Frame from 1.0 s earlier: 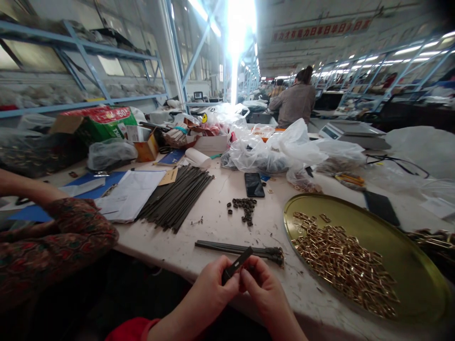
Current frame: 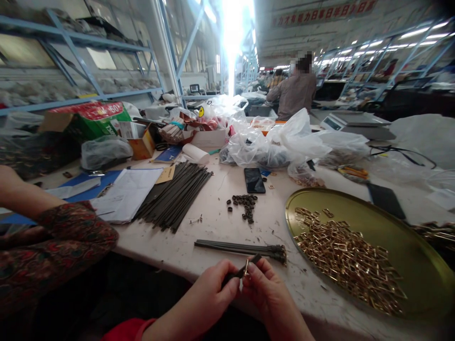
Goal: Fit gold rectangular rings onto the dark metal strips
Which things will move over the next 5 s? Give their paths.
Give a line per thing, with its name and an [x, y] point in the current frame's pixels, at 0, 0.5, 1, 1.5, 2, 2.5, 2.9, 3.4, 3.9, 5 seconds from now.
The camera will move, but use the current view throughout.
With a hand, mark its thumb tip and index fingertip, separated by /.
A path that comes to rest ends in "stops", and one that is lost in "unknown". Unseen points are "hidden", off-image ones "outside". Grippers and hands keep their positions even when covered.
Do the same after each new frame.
dark slotted strip: [239, 273] [250, 277] [234, 286] [237, 281] [238, 285] [238, 289] [239, 280] [238, 274] [239, 288] [222, 247]
gold rectangular ring: [247, 267] [241, 283] [238, 282] [242, 280] [244, 285] [247, 283] [244, 274] [243, 270] [248, 291] [230, 243]
left hand: [240, 281]/[244, 285] [245, 287]/[243, 293] [241, 287]/[237, 294] [241, 284]/[239, 290] [241, 292]/[241, 299] [247, 296]/[246, 299] [245, 279]/[248, 286] [238, 276]/[239, 266] [245, 293]/[251, 266] [231, 243]/[230, 250]
right hand: [247, 264]/[249, 266] [245, 279]/[245, 282] [243, 300]/[239, 294] [249, 290]/[249, 288] [251, 292]/[252, 300] [249, 291]/[250, 291] [251, 290]/[244, 275] [253, 282]/[242, 267] [250, 281]/[246, 265] [248, 228]/[249, 232]

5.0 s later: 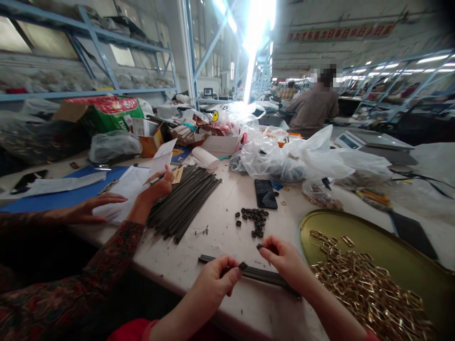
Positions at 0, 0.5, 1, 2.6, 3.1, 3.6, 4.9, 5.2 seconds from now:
dark slotted strip: [233, 270] [257, 288] [257, 294] [248, 309] [248, 314] [249, 319] [262, 332] [264, 340]
gold rectangular ring: [242, 266] hidden hidden [259, 310] hidden hidden [281, 333] outside
small dark keeper loop: [259, 247] [267, 293] [264, 293] [253, 307] hidden hidden hidden hidden
left hand: [244, 267]/[242, 274] [261, 293]/[262, 290] [255, 299]/[263, 300] [249, 316]/[257, 297] unknown
right hand: [261, 248]/[262, 253] [266, 307]/[271, 311] [266, 302]/[264, 304] [255, 314]/[254, 317] unknown

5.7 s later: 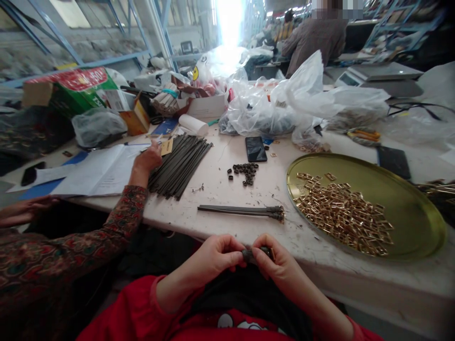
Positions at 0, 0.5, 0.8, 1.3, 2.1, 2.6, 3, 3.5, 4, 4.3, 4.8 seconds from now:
dark slotted strip: [246, 256] [252, 263] [251, 261] [255, 253] [246, 212] [235, 211] [235, 211] hidden hidden hidden hidden
gold rectangular ring: [269, 252] [273, 259] [276, 264] hidden hidden hidden hidden hidden hidden hidden hidden
small dark keeper loop: [249, 256] [255, 262] [253, 260] [258, 252] hidden hidden hidden hidden hidden hidden hidden
dark slotted strip: hidden hidden hidden hidden hidden hidden hidden [233, 182] [232, 204] [225, 197] [227, 208]
left hand: [248, 256]/[245, 257] [259, 263]/[253, 263] [255, 261]/[252, 263] [253, 254]/[252, 269] [244, 207]/[243, 212] [197, 170]/[194, 166] [197, 167]/[193, 164] [221, 190]/[220, 191] [232, 207]/[240, 208] [225, 200]/[232, 200] [228, 212]/[237, 208]
right hand: [252, 248]/[255, 255] [258, 257]/[260, 263] [258, 261]/[259, 267] [262, 244]/[263, 254] [274, 206]/[269, 210] [265, 214]/[266, 204] unknown

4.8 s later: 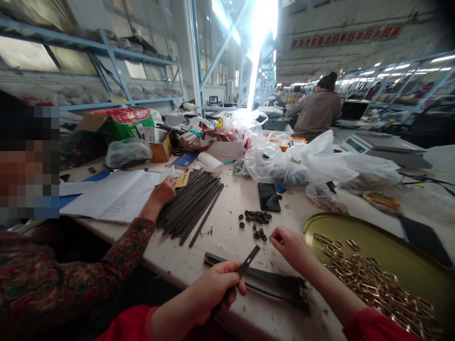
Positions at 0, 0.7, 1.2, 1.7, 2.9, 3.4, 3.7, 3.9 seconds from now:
dark slotted strip: [241, 270] [253, 296] [280, 307] [271, 317] [274, 328] [287, 329] hidden hidden
small dark keeper loop: [271, 238] [287, 291] [305, 292] [295, 310] [273, 326] hidden hidden hidden
left hand: [243, 278]/[252, 272] [243, 305]/[251, 288] [270, 316]/[272, 337] [263, 322]/outside [272, 337]/outside outside unknown
right hand: [270, 238]/[272, 242] [294, 296]/[295, 289] [316, 297]/[314, 293] [301, 314]/[299, 309] [282, 329]/[279, 324] outside/[268, 326] [318, 295]/[305, 275] [334, 248]/[323, 239]

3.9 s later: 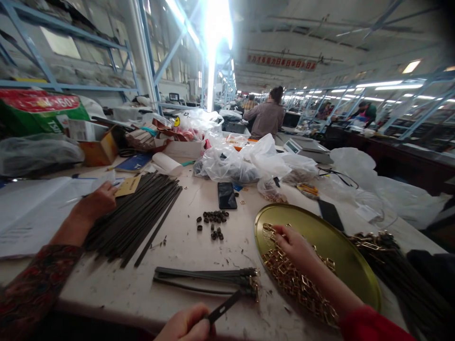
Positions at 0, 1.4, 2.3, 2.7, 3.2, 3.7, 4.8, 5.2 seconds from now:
dark slotted strip: hidden [211, 322] [208, 302] [208, 317] [219, 312] outside outside [212, 339]
gold rectangular ring: hidden [219, 322] [224, 297] [214, 312] [211, 326] hidden [214, 336] [218, 335]
right hand: [277, 238]/[270, 231] [219, 327]/[221, 313] [226, 300]/[228, 286] [215, 317]/[216, 305] [214, 322]/[213, 325] outside outside outside

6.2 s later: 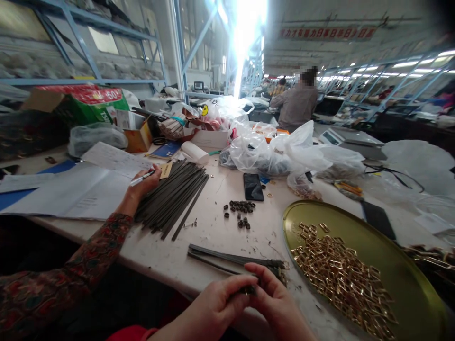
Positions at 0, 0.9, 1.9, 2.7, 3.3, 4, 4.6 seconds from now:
dark slotted strip: [242, 291] [230, 259] [231, 281] [231, 286] [245, 325] [241, 307] [239, 316]
gold rectangular ring: [250, 290] hidden [241, 278] [236, 283] [247, 315] [264, 296] [265, 304]
small dark keeper loop: hidden [250, 240] [252, 283] [238, 285] [243, 294] [249, 306] [246, 314]
left hand: [251, 297]/[262, 286] [235, 256]/[230, 267] [240, 284]/[241, 293] [231, 293]/[241, 284] [243, 320]/[245, 281] [247, 316]/[252, 297] [249, 336]/[253, 297]
right hand: [251, 285]/[246, 270] [249, 241]/[250, 245] [253, 280]/[251, 286] [237, 286]/[241, 290] [251, 319]/[236, 305] [256, 295]/[255, 295] [250, 301]/[249, 304]

